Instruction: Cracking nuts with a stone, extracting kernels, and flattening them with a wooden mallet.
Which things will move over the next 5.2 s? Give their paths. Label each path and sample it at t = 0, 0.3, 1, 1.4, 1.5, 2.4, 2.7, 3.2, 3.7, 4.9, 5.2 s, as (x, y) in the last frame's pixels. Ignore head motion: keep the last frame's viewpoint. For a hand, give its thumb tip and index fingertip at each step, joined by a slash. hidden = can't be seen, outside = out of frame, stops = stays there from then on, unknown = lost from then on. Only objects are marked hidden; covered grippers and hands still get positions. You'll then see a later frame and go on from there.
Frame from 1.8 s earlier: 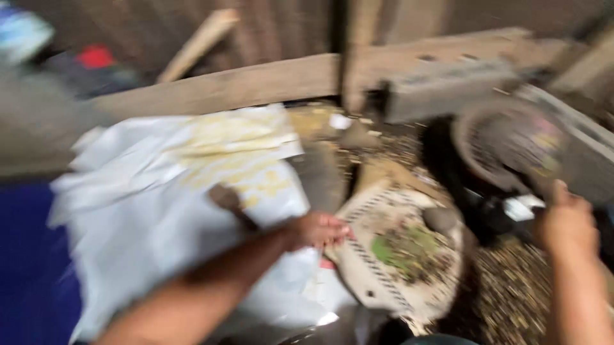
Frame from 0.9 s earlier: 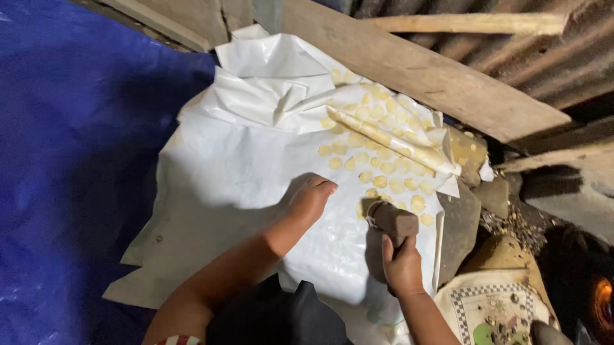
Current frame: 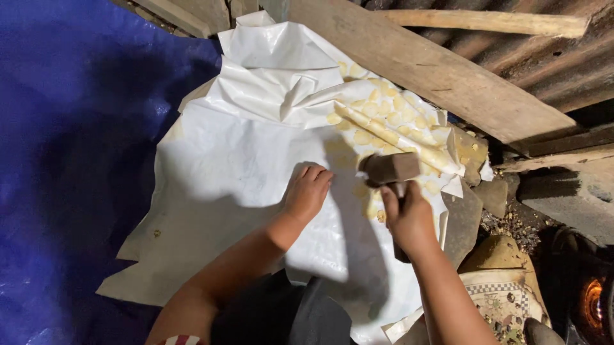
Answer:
mallet with brown handle: (394, 180) (378, 199) (447, 171) (369, 170) (378, 165) (358, 183) (368, 168) (457, 149) (349, 167) (379, 186) (360, 204)
handful of pale yellow kernels: hidden hidden hidden hidden (316, 180) hidden hidden (331, 174) (305, 181) hidden hidden
left hand: (332, 181)/(331, 175) (328, 181)/(326, 179) (349, 182)/(343, 177) (322, 181)/(322, 176) (321, 183)/(319, 179) (319, 183)/(317, 178) (312, 186)/(311, 184) (331, 179)/(325, 175) (307, 181)/(308, 172) (318, 196)/(320, 188) (320, 198)/(316, 194)
right hand: (381, 192)/(398, 198) (372, 203)/(386, 208) (417, 186)/(409, 200) (362, 181)/(375, 187) (367, 177)/(382, 184) (353, 192)/(369, 195) (358, 184)/(372, 189) (427, 175)/(430, 171) (342, 176)/(357, 183) (367, 201)/(381, 206) (352, 216)/(369, 219)

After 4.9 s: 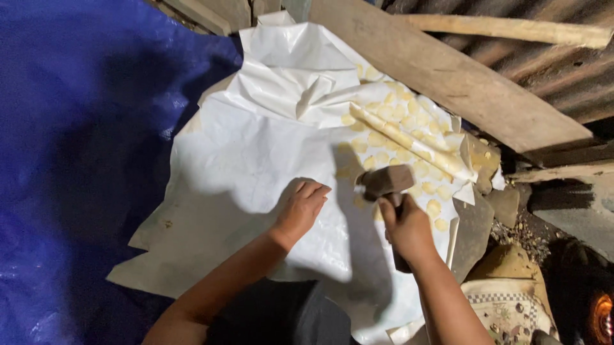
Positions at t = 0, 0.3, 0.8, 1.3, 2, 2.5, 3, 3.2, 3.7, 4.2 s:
mallet with brown handle: (390, 192) (370, 208) (448, 223) (391, 185) (371, 200) (355, 198) (368, 183) (359, 190) (344, 186) (369, 170)
left hand: (327, 199)/(330, 191) (329, 200)/(325, 197) (341, 197)/(340, 189) (326, 190)/(324, 186) (330, 192)/(324, 192) (318, 200)/(318, 190) (302, 200)/(308, 195) (315, 187)/(321, 176) (307, 185)/(311, 165) (303, 181)/(313, 167)
right hand: (377, 205)/(391, 211) (360, 220)/(377, 224) (411, 231)/(407, 224) (377, 198)/(393, 206) (356, 212)/(373, 214) (354, 211)/(368, 213) (354, 200)/(373, 204) (348, 202)/(364, 204) (345, 202)/(357, 208) (352, 191)/(373, 197)

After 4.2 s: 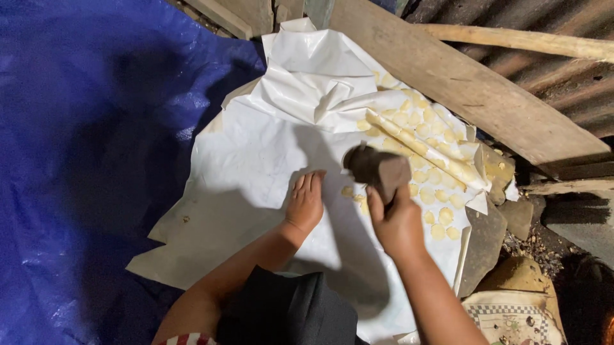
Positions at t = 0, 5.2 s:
mallet with brown handle: (382, 174) (464, 239)
right hand: (364, 194)/(385, 201) outside

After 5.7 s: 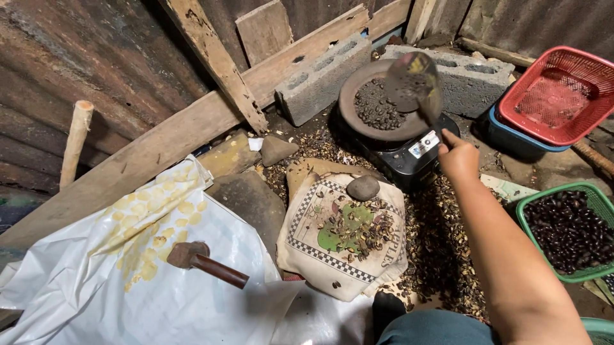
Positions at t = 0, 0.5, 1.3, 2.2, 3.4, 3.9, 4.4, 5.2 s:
perforated metal ladle: (420, 96) (395, 100) (404, 92) (404, 92) (404, 92) (404, 92) (404, 92) (403, 76)
round grey stone: (363, 188) (363, 188) (353, 194) (479, 192) (349, 235) stops
apple-print cloth with checkered border: (343, 233) (343, 233) (343, 233) (370, 222) (348, 213) (341, 209) stops
right hand: (440, 149)/(442, 132) (438, 160)/(434, 141) (345, 206)/(341, 185) (469, 200)/(479, 172) (443, 188)/(429, 191) (447, 131)/(454, 151) (429, 201)/(437, 191) (434, 154)/(439, 127)

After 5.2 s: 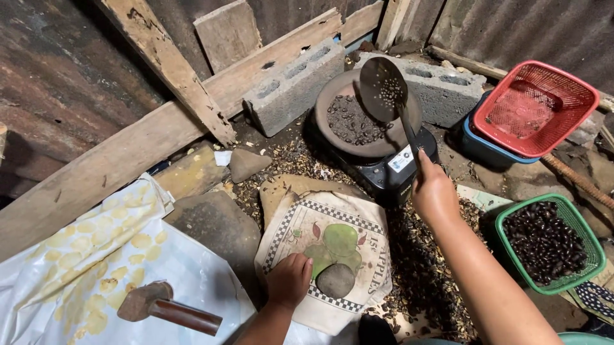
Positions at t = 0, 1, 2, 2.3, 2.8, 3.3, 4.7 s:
perforated metal ladle: (391, 101) (390, 111) (414, 94) (387, 130) (382, 99) (369, 131) (391, 100)
right hand: (422, 180)/(427, 150) (421, 173)/(419, 157) (449, 166)/(445, 137) (421, 171)/(415, 167) (424, 182)/(424, 155) (406, 174)/(397, 169) (423, 172)/(425, 147)

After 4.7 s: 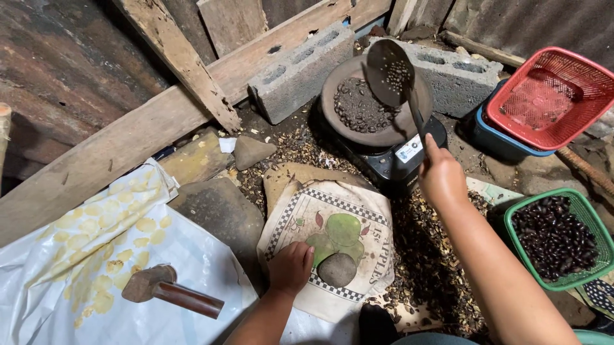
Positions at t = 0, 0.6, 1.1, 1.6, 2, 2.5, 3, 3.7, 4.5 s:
perforated metal ladle: (399, 86) (395, 105) (383, 116) (398, 93) (390, 101) (389, 107) (380, 109) (368, 118) (372, 122)
right hand: (428, 161)/(431, 136) (424, 172)/(424, 152) (428, 170)/(418, 160) (431, 175)/(432, 148) (420, 173)/(422, 149) (424, 164)/(418, 153) (422, 172)/(413, 158) (420, 176)/(410, 163) (425, 187)/(417, 174)

